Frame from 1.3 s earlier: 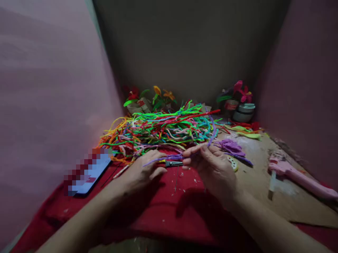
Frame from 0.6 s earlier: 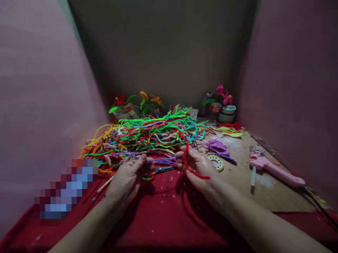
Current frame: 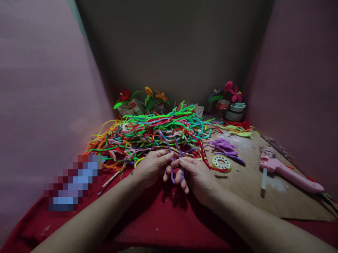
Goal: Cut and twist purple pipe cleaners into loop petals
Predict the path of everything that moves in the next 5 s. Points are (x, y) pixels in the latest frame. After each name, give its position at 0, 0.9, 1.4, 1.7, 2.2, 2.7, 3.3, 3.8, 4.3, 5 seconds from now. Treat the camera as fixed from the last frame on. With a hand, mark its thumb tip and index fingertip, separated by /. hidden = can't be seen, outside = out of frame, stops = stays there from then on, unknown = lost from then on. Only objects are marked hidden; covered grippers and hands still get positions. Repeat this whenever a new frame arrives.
purple pipe cleaner: (176, 160) (170, 152) (168, 155) (167, 155) (166, 153) (165, 155) (167, 157) (167, 156) (172, 160) (171, 171)
left hand: (175, 155)/(178, 159) (166, 147)/(165, 148) (168, 152)/(170, 151) (167, 153)/(168, 157) (170, 157)/(170, 163) (170, 157)/(169, 162) (172, 159)/(167, 166) (170, 156)/(166, 164) (174, 163)/(169, 169) (172, 177)/(165, 183)
right hand: (180, 158)/(174, 165) (181, 156)/(175, 162) (179, 159)/(171, 163) (174, 163)/(171, 164) (171, 169)/(173, 174) (174, 167)/(170, 174) (170, 168)/(173, 176) (172, 166)/(173, 172) (174, 166)/(174, 171) (176, 180)/(178, 189)

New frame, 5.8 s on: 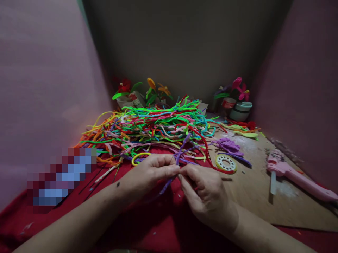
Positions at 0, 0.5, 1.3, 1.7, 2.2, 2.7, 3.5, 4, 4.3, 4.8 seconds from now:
purple pipe cleaner: (177, 163) (175, 157) (177, 174) (174, 176) (178, 177) (178, 186) (181, 160) (182, 164) (185, 159) (189, 158)
left hand: (180, 169)/(175, 178) (175, 161)/(172, 168) (174, 165)/(172, 173) (175, 163)/(173, 170) (173, 164)/(175, 169) (177, 165)/(175, 172) (183, 167)/(176, 179) (184, 180)/(179, 188) (183, 173)/(184, 153) (178, 168)/(187, 165)
right hand: (182, 178)/(180, 187) (176, 168)/(178, 174) (176, 170)/(174, 176) (174, 174)/(173, 181) (170, 175)/(174, 185) (170, 182)/(171, 187) (182, 164)/(181, 160) (179, 170)/(179, 169) (189, 152)/(190, 153) (188, 153)/(189, 155)

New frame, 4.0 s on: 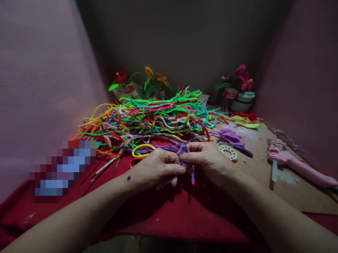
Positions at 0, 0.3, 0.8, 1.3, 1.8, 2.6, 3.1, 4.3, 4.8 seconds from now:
purple pipe cleaner: (184, 153) (187, 149) (191, 147) (186, 149) (183, 157) (181, 153) (187, 155) (185, 153) (183, 155)
left hand: (186, 169)/(181, 177) (185, 162)/(185, 143) (180, 156)/(189, 154) (181, 154)/(179, 154) (175, 162)/(180, 153) (178, 157)/(174, 150) (175, 155)/(183, 151) (175, 161)/(174, 167) (171, 168)/(176, 170)
right hand: (181, 160)/(180, 158) (191, 141)/(191, 143) (190, 143)/(191, 145) (184, 155)/(180, 148) (185, 165)/(173, 151) (181, 155)/(179, 157) (186, 148)/(184, 147) (183, 153)/(184, 161) (179, 155)/(186, 165)

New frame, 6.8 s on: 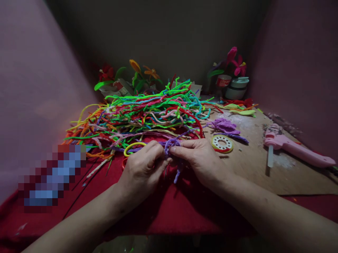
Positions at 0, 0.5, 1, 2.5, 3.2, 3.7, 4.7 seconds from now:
purple pipe cleaner: (172, 148) (172, 149) (172, 148) (173, 146) (166, 139) (169, 141) (173, 146)
left hand: (170, 160)/(162, 168) (173, 159)/(166, 162) (173, 161)/(167, 159) (168, 153)/(170, 156) (159, 143)/(159, 148) (168, 153)/(168, 158) (172, 157)/(170, 162)
right hand: (171, 151)/(172, 159) (169, 153)/(171, 160) (170, 150)/(171, 157) (173, 144)/(173, 148) (169, 155)/(176, 161) (172, 144)/(172, 148) (171, 143)/(171, 150)

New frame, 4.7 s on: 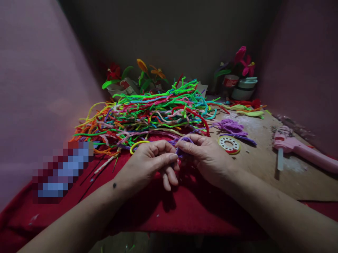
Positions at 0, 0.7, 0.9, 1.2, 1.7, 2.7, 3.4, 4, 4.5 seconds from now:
left hand: (179, 156)/(177, 161) (173, 156)/(169, 163) (170, 153)/(168, 157) (181, 157)/(178, 158) (175, 151)/(174, 159) (173, 152)/(172, 155) (176, 155)/(176, 159) (177, 153)/(173, 156) (175, 148)/(176, 152)
right hand: (179, 142)/(179, 149) (182, 141)/(182, 145) (181, 142)/(181, 146) (179, 144)/(179, 150) (178, 152)/(177, 144) (177, 150)/(174, 150) (178, 154)/(178, 151) (181, 141)/(182, 146) (176, 142)/(173, 147)

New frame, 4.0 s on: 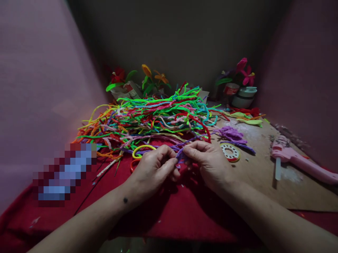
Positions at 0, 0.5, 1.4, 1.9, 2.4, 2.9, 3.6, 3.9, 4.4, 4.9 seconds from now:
purple pipe cleaner: (181, 154) (181, 150) (180, 145) (180, 147) (177, 154) (176, 165) (174, 172) (171, 177) (168, 179) (170, 167)
left hand: (181, 160)/(177, 163) (179, 155)/(180, 159) (177, 154)/(175, 157) (179, 159)/(175, 156) (177, 157)/(172, 159) (177, 161)/(180, 159) (172, 164)/(175, 169) (167, 171)/(171, 177) (170, 172)/(169, 179) (175, 163)/(172, 166)
right hand: (185, 148)/(186, 153) (180, 150)/(178, 154) (177, 155)/(176, 159) (176, 156)/(178, 162) (176, 166)/(176, 172) (173, 176)/(175, 180) (173, 176)/(179, 180) (177, 182)/(175, 184) (171, 182)/(178, 187) (173, 169)/(172, 183)

